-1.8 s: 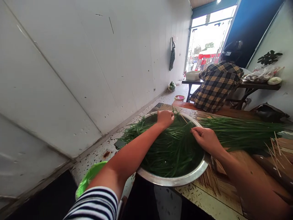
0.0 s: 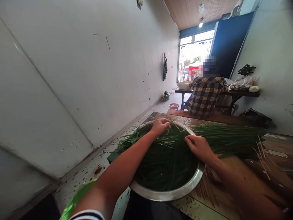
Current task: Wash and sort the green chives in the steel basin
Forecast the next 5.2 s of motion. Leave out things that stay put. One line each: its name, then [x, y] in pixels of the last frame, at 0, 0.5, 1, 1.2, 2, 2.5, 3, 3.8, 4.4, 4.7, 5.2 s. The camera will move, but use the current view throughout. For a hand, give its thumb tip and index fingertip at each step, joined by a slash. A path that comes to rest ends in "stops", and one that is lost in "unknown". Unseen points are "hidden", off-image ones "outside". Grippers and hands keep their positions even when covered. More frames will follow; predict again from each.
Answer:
left hand: [170, 123]/[171, 122] [169, 124]/[171, 122] [170, 122]/[170, 123] [169, 122]/[170, 123] [173, 125]/[175, 125] [172, 128]/[168, 128] [170, 125]/[171, 124] [173, 123]/[172, 122] [172, 124]/[173, 123] [177, 129]/[178, 128] [169, 129]/[167, 128]

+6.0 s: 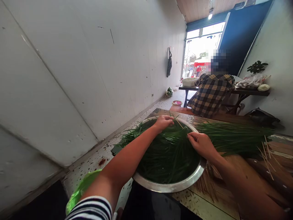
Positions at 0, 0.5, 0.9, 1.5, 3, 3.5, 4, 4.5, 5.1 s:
left hand: [173, 121]/[174, 120] [173, 117]/[173, 118] [173, 119]/[174, 119] [173, 119]/[173, 119] [179, 123]/[179, 122] [173, 130]/[172, 129] [169, 130]/[172, 130] [171, 124]/[173, 123] [171, 122]/[174, 122]

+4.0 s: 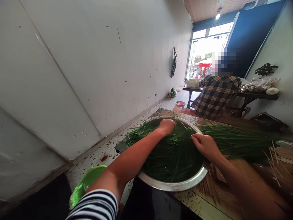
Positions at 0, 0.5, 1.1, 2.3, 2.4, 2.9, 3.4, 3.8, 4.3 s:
left hand: [172, 130]/[175, 131] [174, 124]/[176, 124] [175, 123]/[177, 123] [175, 126]/[177, 126] [175, 128]/[175, 127] [175, 129]/[175, 129] [176, 126]/[175, 125] [175, 123]/[176, 123] [178, 123]/[179, 123]

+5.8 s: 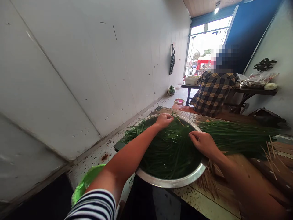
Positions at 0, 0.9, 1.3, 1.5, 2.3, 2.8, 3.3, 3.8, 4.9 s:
left hand: [173, 119]/[174, 120] [174, 119]/[175, 119] [174, 118]/[176, 118] [176, 117]/[178, 118] [173, 127]/[171, 126] [172, 121]/[174, 120] [176, 121]/[176, 120] [173, 118]/[176, 117] [175, 120]/[177, 118]

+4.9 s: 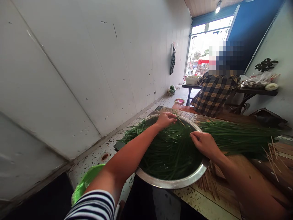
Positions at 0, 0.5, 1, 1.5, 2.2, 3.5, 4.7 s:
left hand: [175, 120]/[177, 118] [177, 122]/[180, 120] [182, 125]/[181, 125] [176, 129]/[177, 129] [177, 124]/[178, 124] [176, 119]/[176, 120] [179, 121]/[177, 120]

